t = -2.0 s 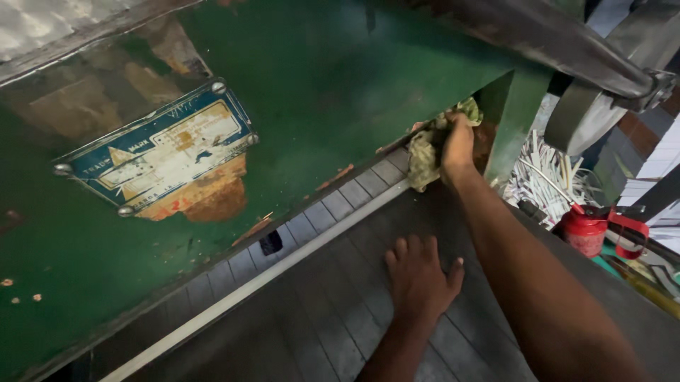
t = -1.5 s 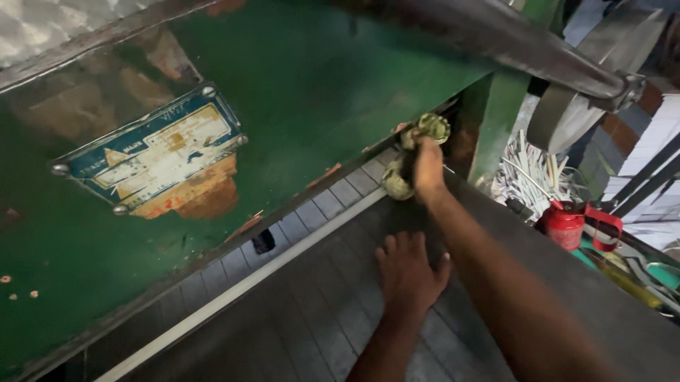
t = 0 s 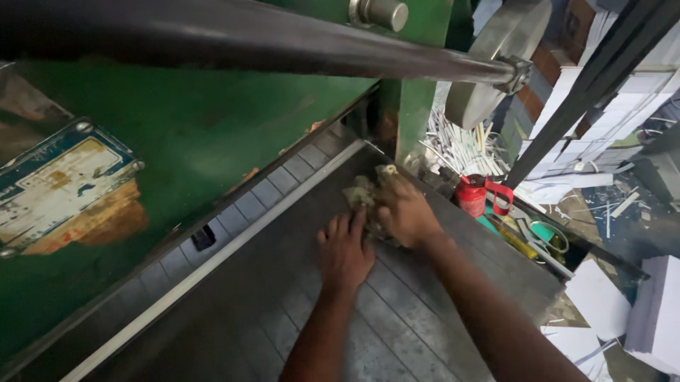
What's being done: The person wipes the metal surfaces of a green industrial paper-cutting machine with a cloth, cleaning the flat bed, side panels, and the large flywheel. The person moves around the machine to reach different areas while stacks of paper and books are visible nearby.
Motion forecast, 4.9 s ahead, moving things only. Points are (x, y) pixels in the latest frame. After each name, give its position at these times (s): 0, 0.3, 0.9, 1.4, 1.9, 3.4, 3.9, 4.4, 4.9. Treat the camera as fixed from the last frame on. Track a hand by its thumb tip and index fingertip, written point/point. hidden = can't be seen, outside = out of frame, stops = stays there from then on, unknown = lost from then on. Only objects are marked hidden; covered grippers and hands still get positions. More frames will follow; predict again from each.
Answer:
olive-green cleaning cloth: (369, 196) (368, 193) (418, 201) (434, 217) (457, 240) (473, 247) (465, 238) (474, 251) (485, 281)
left hand: (368, 236)/(359, 204) (357, 235)/(346, 210) (364, 238)/(354, 223) (368, 250)/(352, 225) (392, 294)/(356, 244) (408, 367)/(362, 301) (410, 359)/(365, 297) (410, 354)/(368, 295) (489, 356)/(441, 309)
right hand: (382, 210)/(375, 182) (369, 216)/(370, 190) (419, 226)/(421, 200) (438, 240)/(439, 215) (465, 271)/(466, 239) (475, 273)/(478, 240) (474, 260)/(475, 230) (488, 277)/(485, 243) (514, 316)/(491, 275)

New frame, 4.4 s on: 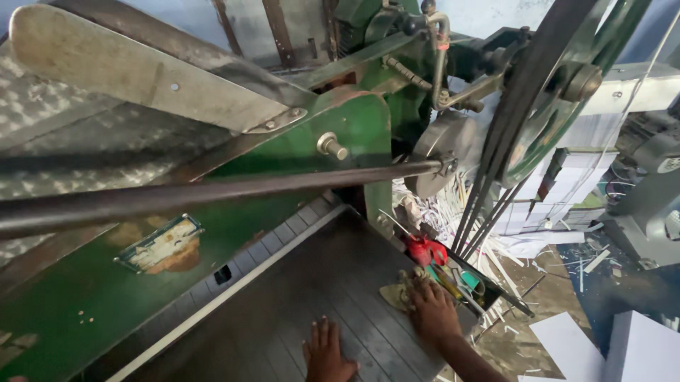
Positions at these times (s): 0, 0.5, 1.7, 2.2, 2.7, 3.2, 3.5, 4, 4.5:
olive-green cleaning cloth: (404, 292) (408, 313) (446, 297) (541, 115) (639, 9) outside outside outside outside
left hand: (357, 365)/(333, 322) (404, 364)/(378, 332) (403, 322)/(395, 319) (522, 148)/(512, 129) (590, 62)/(580, 38) (654, 1)/outside outside outside outside
right hand: (411, 311)/(411, 287) (425, 338)/(413, 309) (464, 290)/(442, 285) (565, 120)/(540, 102) (654, 23)/outside outside outside outside outside

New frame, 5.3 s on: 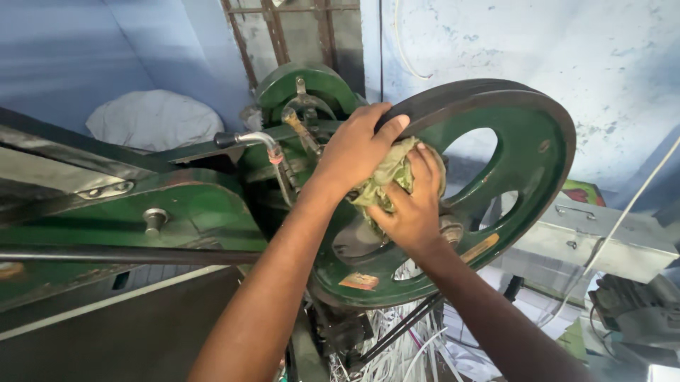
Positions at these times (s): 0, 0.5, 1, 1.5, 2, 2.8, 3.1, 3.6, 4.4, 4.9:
olive-green cleaning cloth: (393, 178) (451, 146) (517, 131) (552, 154) (550, 167) (507, 128) (476, 133) (464, 138) (347, 202) (310, 235)
left hand: (403, 117)/(386, 101) (406, 117)/(392, 107) (410, 116)/(398, 106) (411, 116)/(399, 103) (411, 117)/(399, 105) (402, 127)/(397, 111) (397, 128)/(390, 111) (336, 182)/(336, 147) (316, 184)/(325, 147) (310, 186)/(319, 149)
right hand: (371, 203)/(383, 176) (443, 166)/(452, 137) (503, 146)/(521, 121) (543, 161)/(552, 151) (553, 167)/(557, 161) (499, 126)/(507, 116) (464, 133)/(474, 121) (453, 136)/(464, 123) (335, 215)/(350, 186) (300, 258)/(311, 228)

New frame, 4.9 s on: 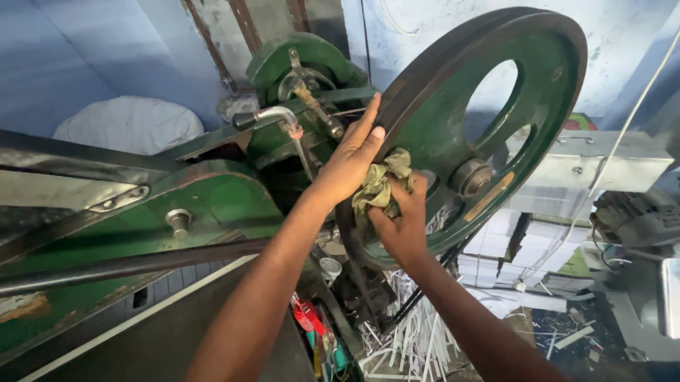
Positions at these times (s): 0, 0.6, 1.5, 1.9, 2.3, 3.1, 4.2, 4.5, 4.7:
olive-green cleaning cloth: (380, 184) (363, 229) (387, 265) (409, 265) (428, 262) (476, 233) (562, 113) (551, 123) (540, 133)
left hand: (380, 131)/(377, 95) (376, 132)/(372, 97) (373, 133)/(370, 98) (374, 133)/(368, 104) (387, 152)/(402, 121) (404, 148)/(418, 116) (423, 144)/(441, 112) stops
right hand: (374, 208)/(381, 176) (359, 249)/(366, 221) (385, 278)/(389, 258) (405, 275)/(410, 258) (428, 258)/(427, 253) (474, 218)/(479, 217) (566, 112)/(571, 102) (552, 126)/(557, 114) (543, 132)/(536, 126)

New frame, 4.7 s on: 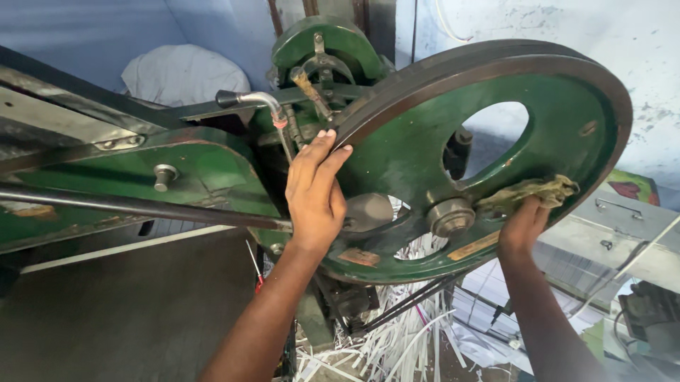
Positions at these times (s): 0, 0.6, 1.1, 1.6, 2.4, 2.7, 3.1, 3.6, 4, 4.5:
olive-green cleaning cloth: (531, 194) (536, 192) (516, 125) (485, 125) (444, 185) (466, 174) (484, 161) (476, 172) (455, 178) (508, 121)
right hand: (533, 194)/(531, 184) (546, 190)/(547, 183) (530, 124)/(529, 109) (473, 123)/(489, 104) (457, 199)/(451, 160) (499, 174)/(480, 145) (527, 140)/(504, 119) (507, 181)/(501, 136) (462, 185)/(480, 160) (515, 123)/(497, 112)

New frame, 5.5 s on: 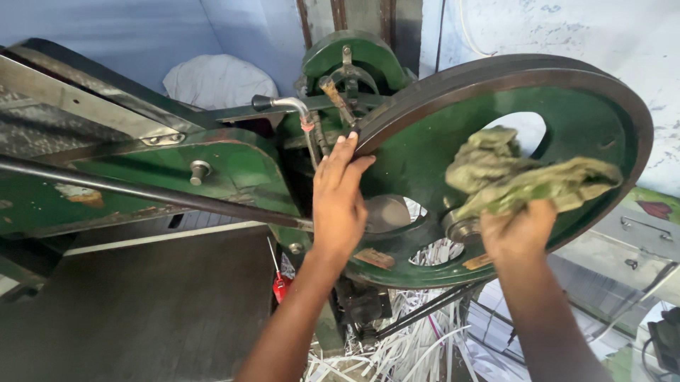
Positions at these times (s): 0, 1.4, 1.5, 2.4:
olive-green cleaning cloth: (523, 178) (385, 224) stops
left hand: (350, 188)/(367, 158) (374, 223)/(379, 230) (375, 222)/(378, 229) (345, 170)/(330, 148)
right hand: (533, 181)/(520, 173) (401, 273)/(394, 225) (409, 263)/(388, 226) (397, 245)/(389, 216)

